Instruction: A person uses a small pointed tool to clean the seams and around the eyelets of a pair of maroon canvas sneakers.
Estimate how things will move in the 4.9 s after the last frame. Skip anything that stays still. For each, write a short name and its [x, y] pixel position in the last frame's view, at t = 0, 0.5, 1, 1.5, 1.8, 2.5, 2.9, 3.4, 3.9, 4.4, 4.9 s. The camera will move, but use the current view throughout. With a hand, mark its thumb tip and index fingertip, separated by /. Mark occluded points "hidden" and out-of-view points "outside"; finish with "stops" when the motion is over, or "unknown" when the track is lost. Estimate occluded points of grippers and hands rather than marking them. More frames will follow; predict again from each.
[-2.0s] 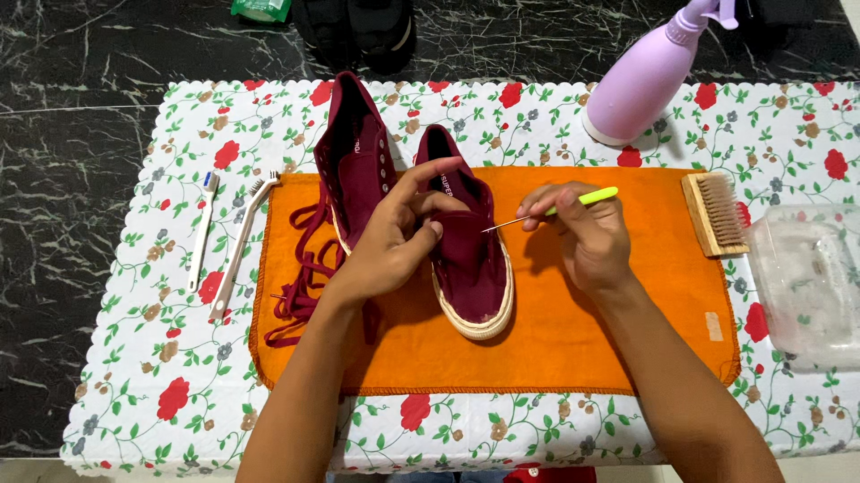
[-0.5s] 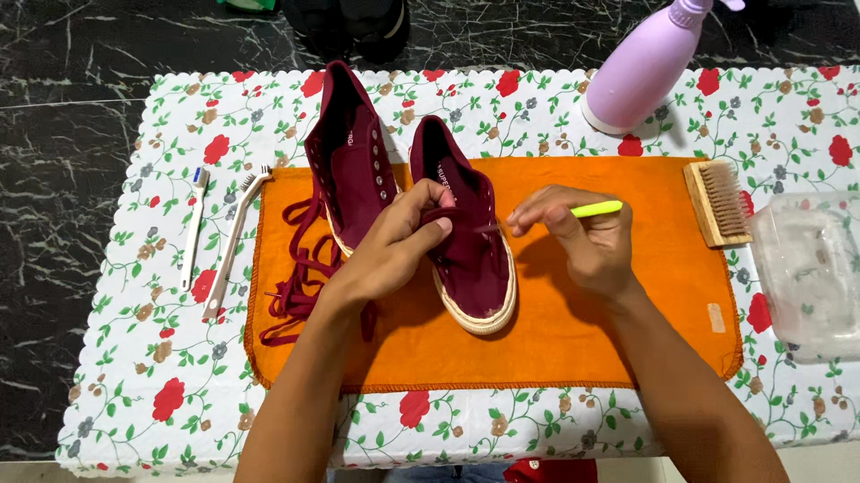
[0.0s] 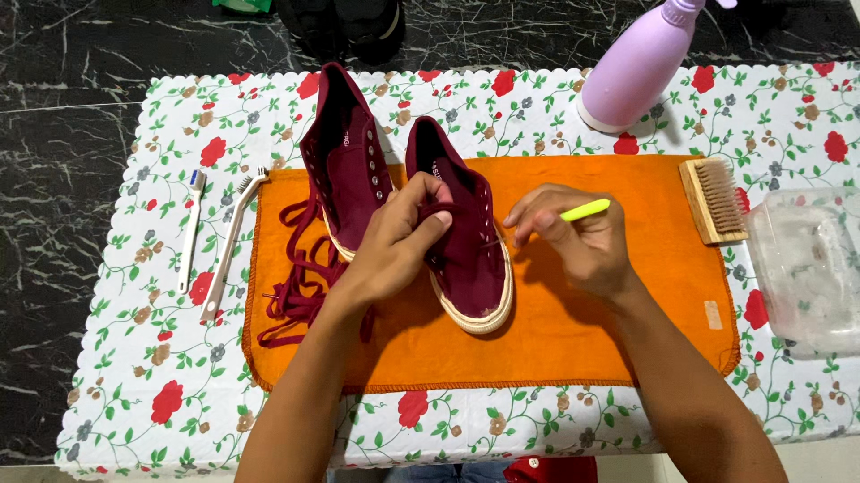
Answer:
pointed pick with neon yellow handle: [559, 219] [540, 238] [539, 250] [534, 257] [525, 270] [532, 252] [532, 270] [515, 307] [512, 308] [524, 301] [539, 289]
left hand: [445, 219]/[448, 207] [449, 211]/[454, 195] [459, 222]/[470, 193] [451, 219]/[472, 171] [451, 216]/[472, 169] [443, 220]/[468, 174] [445, 214]/[453, 172] [447, 209]/[456, 176] [445, 211]/[463, 181] [446, 214]/[464, 181] [440, 214]/[459, 169]
right hand: [537, 209]/[521, 241] [511, 237]/[503, 259] [509, 245]/[514, 260] [503, 256]/[504, 268] [490, 267]/[504, 284] [503, 251]/[502, 265] [499, 267]/[503, 286] [482, 308]/[492, 289] [476, 311]/[489, 292] [490, 303]/[492, 288] [512, 294]/[501, 300]

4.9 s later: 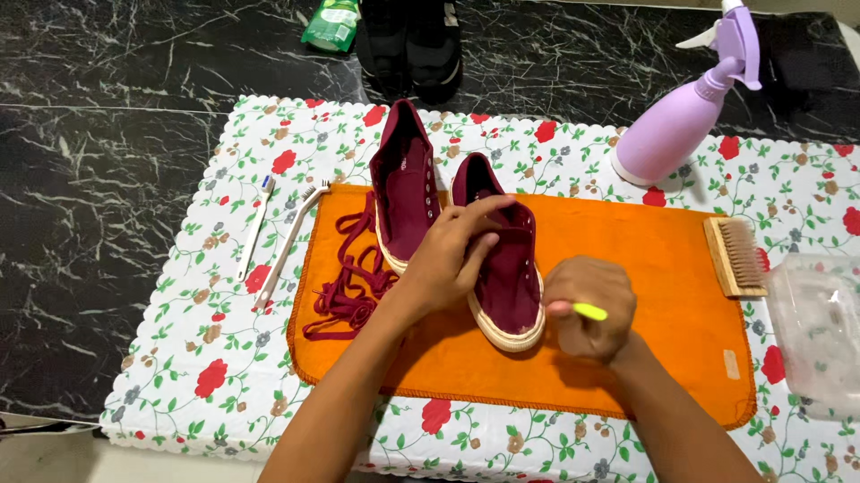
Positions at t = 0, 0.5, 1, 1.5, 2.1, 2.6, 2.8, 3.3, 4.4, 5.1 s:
pointed pick with neon yellow handle: [576, 307] [586, 269] [570, 284] [563, 270] [566, 266] [566, 268] [569, 273] [569, 264] [564, 254] [573, 248]
left hand: [488, 236]/[511, 198] [485, 244]/[486, 240] [494, 229]/[497, 228] stops
right hand: [555, 307]/[539, 316] [574, 263]/[548, 277] [547, 276]/[526, 297] [541, 263]/[521, 279] [549, 259]/[527, 274] [552, 259]/[531, 280] [552, 265]/[527, 290] [558, 255]/[529, 268] [558, 245]/[533, 258] [571, 236]/[544, 250]

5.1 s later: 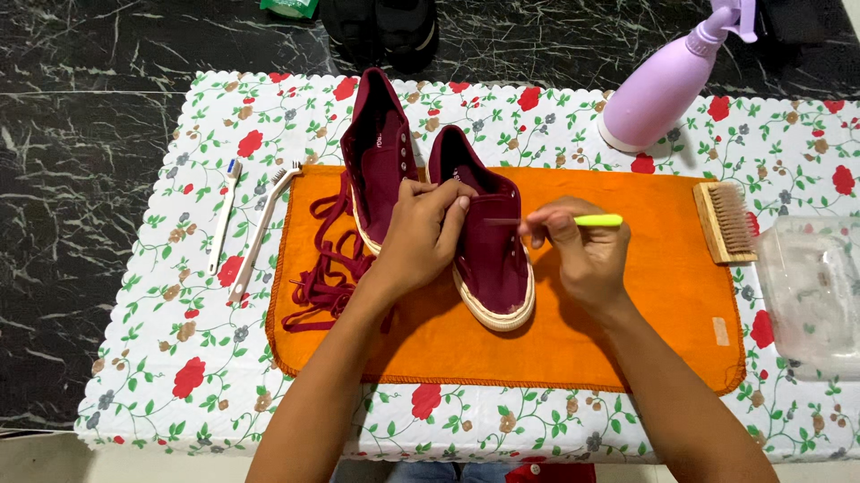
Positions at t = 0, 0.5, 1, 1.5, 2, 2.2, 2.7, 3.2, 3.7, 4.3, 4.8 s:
pointed pick with neon yellow handle: [559, 221] [558, 218] [560, 218] [556, 225] [558, 223] [554, 224] [548, 231] [547, 240] [548, 237] [546, 246] [540, 248]
left hand: [463, 201]/[477, 203] [461, 200]/[477, 205] [460, 201]/[474, 205] [456, 204]/[470, 206] [463, 208]/[474, 207] [473, 217]/[476, 208] [476, 217]/[477, 208] stops
right hand: [556, 209]/[529, 224] [558, 204]/[532, 222] [558, 201]/[532, 227] [552, 208]/[531, 235] [555, 209]/[530, 229] [542, 213]/[521, 230] [533, 223]/[516, 249] [531, 229]/[512, 255] [522, 230]/[506, 253] [516, 241]/[501, 262] [515, 242]/[500, 261]

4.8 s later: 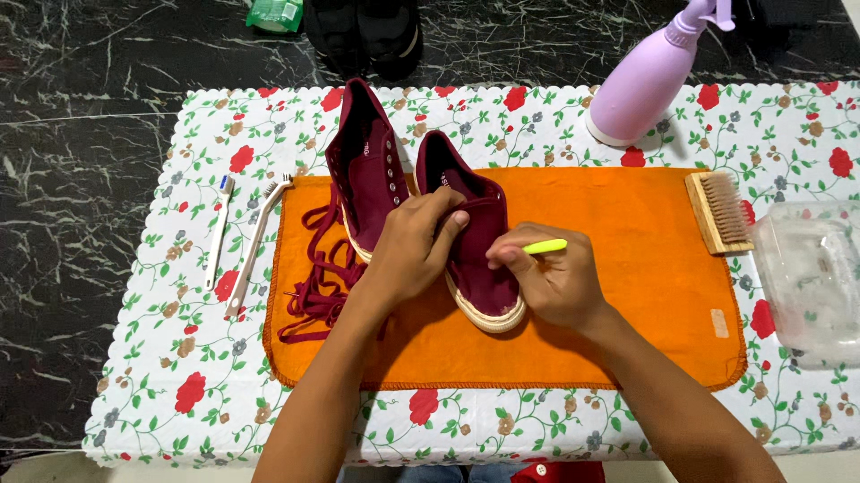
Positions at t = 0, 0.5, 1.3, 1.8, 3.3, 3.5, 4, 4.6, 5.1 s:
pointed pick with neon yellow handle: [525, 250] [533, 232] [537, 235] [529, 240] [528, 240] [532, 244] [535, 240] [546, 228] [546, 225]
right hand: [500, 244]/[487, 264] [517, 221]/[503, 249] [523, 224]/[507, 252] [512, 232]/[496, 260] [499, 237]/[489, 259] [509, 241]/[498, 265] [511, 235]/[498, 255] [535, 222]/[515, 238] [535, 215]/[516, 236]

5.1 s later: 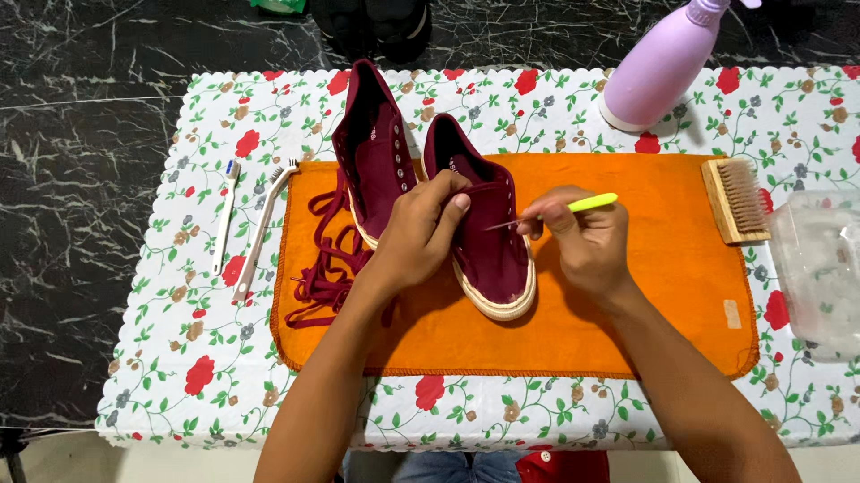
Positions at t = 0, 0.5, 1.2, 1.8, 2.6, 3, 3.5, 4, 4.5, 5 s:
pointed pick with neon yellow handle: [558, 211] [554, 223] [534, 239] [545, 230] [576, 210] [571, 218] [544, 217] [537, 261] [514, 287] [508, 290]
maroon canvas sneaker: [481, 219] [481, 219] [476, 219] [476, 219] [484, 220] [482, 221] [475, 218] [467, 218] stops
left hand: [464, 197]/[473, 197] [463, 198]/[474, 195] [472, 199]/[477, 192] [469, 202]/[473, 197] [477, 211]/[477, 201] [476, 214]/[477, 207] [509, 248]/[481, 197] [503, 249]/[484, 209] [511, 217]/[499, 202] [510, 210]/[507, 205]
right hand: [547, 201]/[526, 222] [541, 212]/[529, 239] [520, 229]/[514, 261] [536, 218]/[523, 249] [554, 201]/[537, 229] [547, 213]/[532, 247] [517, 227]/[522, 245] [519, 262]/[508, 284] [489, 291]/[483, 297] [478, 288]/[479, 303]

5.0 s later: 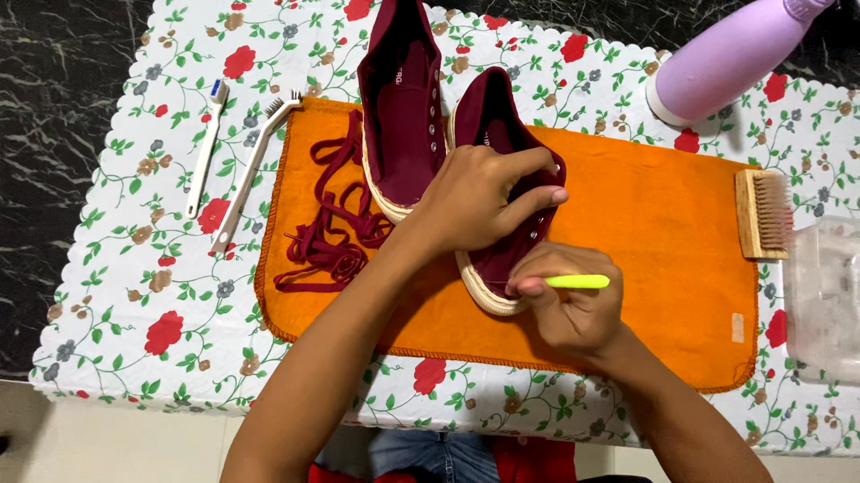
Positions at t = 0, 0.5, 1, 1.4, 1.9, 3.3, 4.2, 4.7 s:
pointed pick with neon yellow handle: [551, 282] [544, 276] [546, 269] [558, 259] [564, 257] [566, 257] [554, 266] [552, 269]
right hand: [520, 275]/[511, 290] [516, 265]/[507, 283] [515, 257]/[510, 286] [528, 253]/[516, 287] [538, 252]/[522, 283] [544, 252]/[527, 284] [522, 262]/[512, 290] [527, 260]/[513, 289]

